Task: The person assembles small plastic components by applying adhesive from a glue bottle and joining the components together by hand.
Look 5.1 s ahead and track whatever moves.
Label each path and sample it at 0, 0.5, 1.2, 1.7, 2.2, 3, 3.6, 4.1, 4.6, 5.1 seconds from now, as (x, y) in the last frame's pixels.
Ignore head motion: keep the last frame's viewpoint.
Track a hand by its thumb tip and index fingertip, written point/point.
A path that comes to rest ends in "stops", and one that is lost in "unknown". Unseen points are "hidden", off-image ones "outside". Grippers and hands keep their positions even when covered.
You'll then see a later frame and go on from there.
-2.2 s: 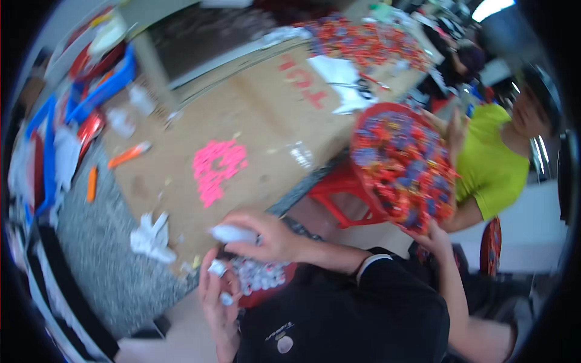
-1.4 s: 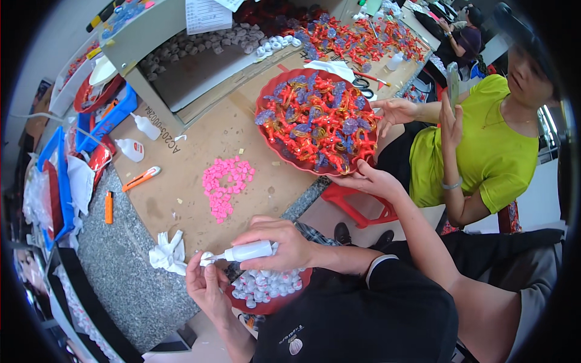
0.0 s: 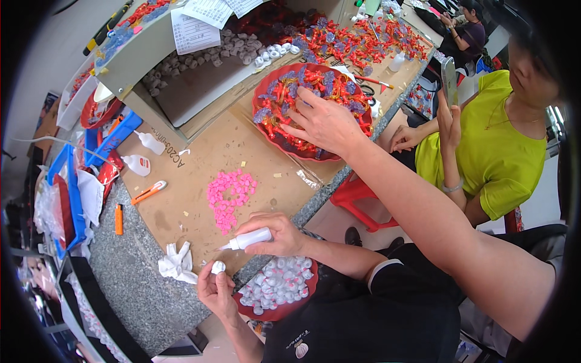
translucent white glue bottle: (251, 239) (251, 239) (238, 234) (237, 235) (238, 237) (244, 238) (244, 238) (246, 236) (246, 237) (258, 244)
right hand: (249, 252)/(240, 232) (247, 252)/(240, 234) (238, 248)/(230, 229) (237, 248)/(230, 232) (238, 249)/(230, 233) (241, 251)/(233, 234) (243, 251)/(235, 234) (243, 250)/(235, 232) (243, 250)/(235, 233) (255, 255)/(247, 238)

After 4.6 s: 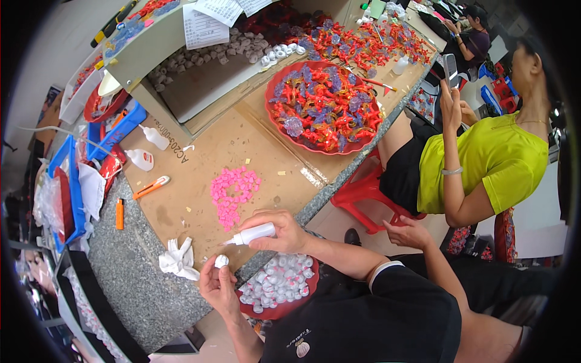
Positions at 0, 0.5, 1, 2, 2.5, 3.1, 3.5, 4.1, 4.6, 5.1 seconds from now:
translucent white glue bottle: (254, 233) (264, 241) (262, 247) (264, 246) (264, 246) (226, 243) stops
small white plastic toy head: (225, 257) (228, 254) (231, 254) (229, 255) (229, 255) (237, 275) (243, 273) (244, 265) (250, 263) (252, 264)
tiny pink plastic piece: hidden hidden hidden hidden hidden hidden hidden (248, 241) (246, 261) (255, 264)
right hand: (251, 246)/(243, 228) (263, 251)/(255, 234) (262, 255)/(255, 239) (263, 255)/(257, 240) (264, 254)/(258, 239) (239, 248)/(232, 232) (253, 215)/(250, 211) (256, 236)/(250, 234) (258, 261)/(250, 257) (261, 262)/(255, 256)

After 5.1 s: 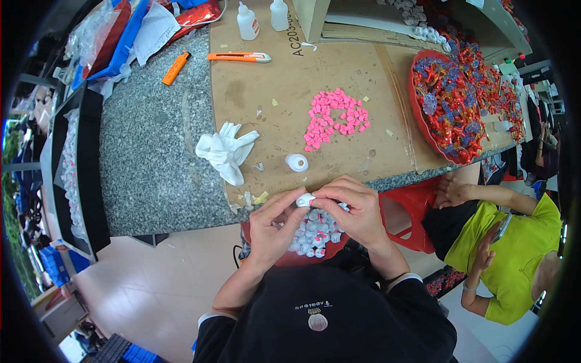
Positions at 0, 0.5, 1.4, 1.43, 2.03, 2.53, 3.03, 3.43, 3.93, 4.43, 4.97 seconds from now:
red figurine with purple base: hidden hidden (434, 101) (433, 102) (356, 204) (345, 207) (340, 212) (340, 215) (339, 209) (332, 210) (329, 210)
left hand: (304, 210)/(302, 189) (306, 217)/(302, 194) (297, 225)/(297, 216) (297, 224)/(297, 217) (347, 226)/(330, 182) (333, 221)/(336, 200) (334, 224)/(329, 192) (332, 219)/(329, 189) (327, 217)/(325, 193) (328, 220)/(327, 201) (323, 214)/(321, 196)
right hand: (318, 203)/(318, 194) (320, 212)/(319, 204) (436, 119)/(441, 101) (433, 116)/(436, 96) (372, 207)/(362, 180) (354, 214)/(350, 189) (359, 206)/(343, 195) (359, 206)/(338, 201) (352, 215)/(344, 191) (343, 225)/(343, 197) (337, 225)/(345, 203)

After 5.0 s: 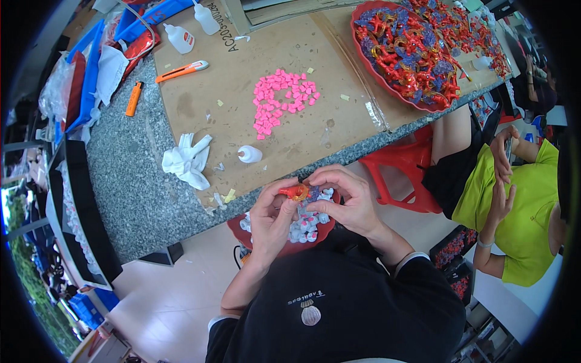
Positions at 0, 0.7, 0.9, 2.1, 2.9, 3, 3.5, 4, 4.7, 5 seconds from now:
red figurine with purple base: (300, 193) (303, 204) (301, 203) (299, 201) (302, 197) (302, 197) (306, 194) (301, 198) (309, 213) (308, 218)
left hand: (295, 198)/(291, 180) (294, 211)/(295, 200) (293, 209)/(293, 198) (294, 209)/(291, 196) (296, 205)/(294, 192) (297, 205)/(295, 192) (296, 205)/(298, 194) (288, 194)/(295, 182) (298, 203)/(302, 199) (297, 207)/(297, 206)
right hand: (312, 207)/(313, 183) (319, 206)/(310, 178) (321, 199)/(309, 183) (318, 210)/(307, 181) (318, 200)/(307, 177) (320, 197)/(308, 176) (323, 191)/(313, 172) (320, 194)/(316, 184) (323, 202)/(320, 192) (321, 213)/(315, 199)

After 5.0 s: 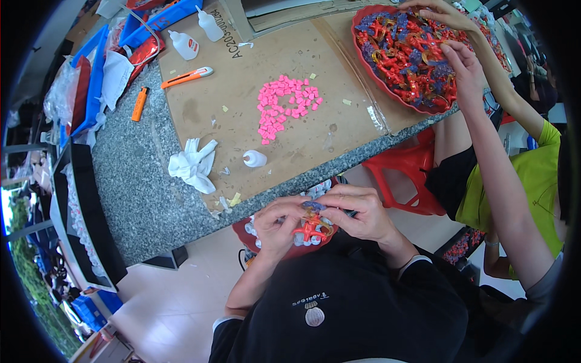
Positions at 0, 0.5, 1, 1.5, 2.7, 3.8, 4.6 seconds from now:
red figurine with purple base: (311, 221) (313, 215) (309, 198) (322, 209) (318, 204) (321, 225) (317, 218)
left hand: (301, 210)/(301, 209) (301, 204)/(300, 194) (317, 202)/(307, 174) (317, 199)/(320, 185) (305, 190)/(321, 182) (310, 214)/(312, 211) (308, 209)/(309, 205)
right hand: (325, 216)/(319, 202) (328, 206)/(324, 195) (327, 201)/(324, 183) (331, 197)/(326, 191) (332, 192)/(327, 187) (328, 211)/(325, 201) (329, 210)/(322, 196)

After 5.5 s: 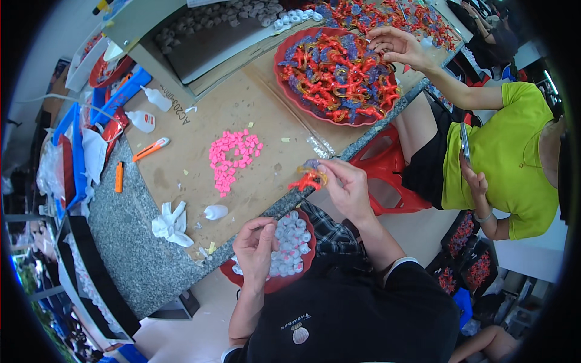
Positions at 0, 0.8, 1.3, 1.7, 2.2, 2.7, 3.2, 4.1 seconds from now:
red figurine with purple base: hidden hidden (324, 77) (307, 207) (308, 209) (301, 213) (292, 224) (295, 236)
left hand: (271, 226)/(270, 219) (281, 219)/(282, 215) (280, 222)/(281, 215) (293, 217)/(293, 202) (292, 221)/(293, 213) (294, 224)/(298, 212) (290, 230)/(283, 207) (288, 236)/(292, 233)
right hand: (320, 171)/(316, 163) (343, 57)/(345, 46) (342, 70)/(337, 64) (307, 208)/(298, 194) (316, 222)/(304, 197) (311, 215)/(299, 198) (307, 218)/(303, 215) (303, 221)/(298, 220)

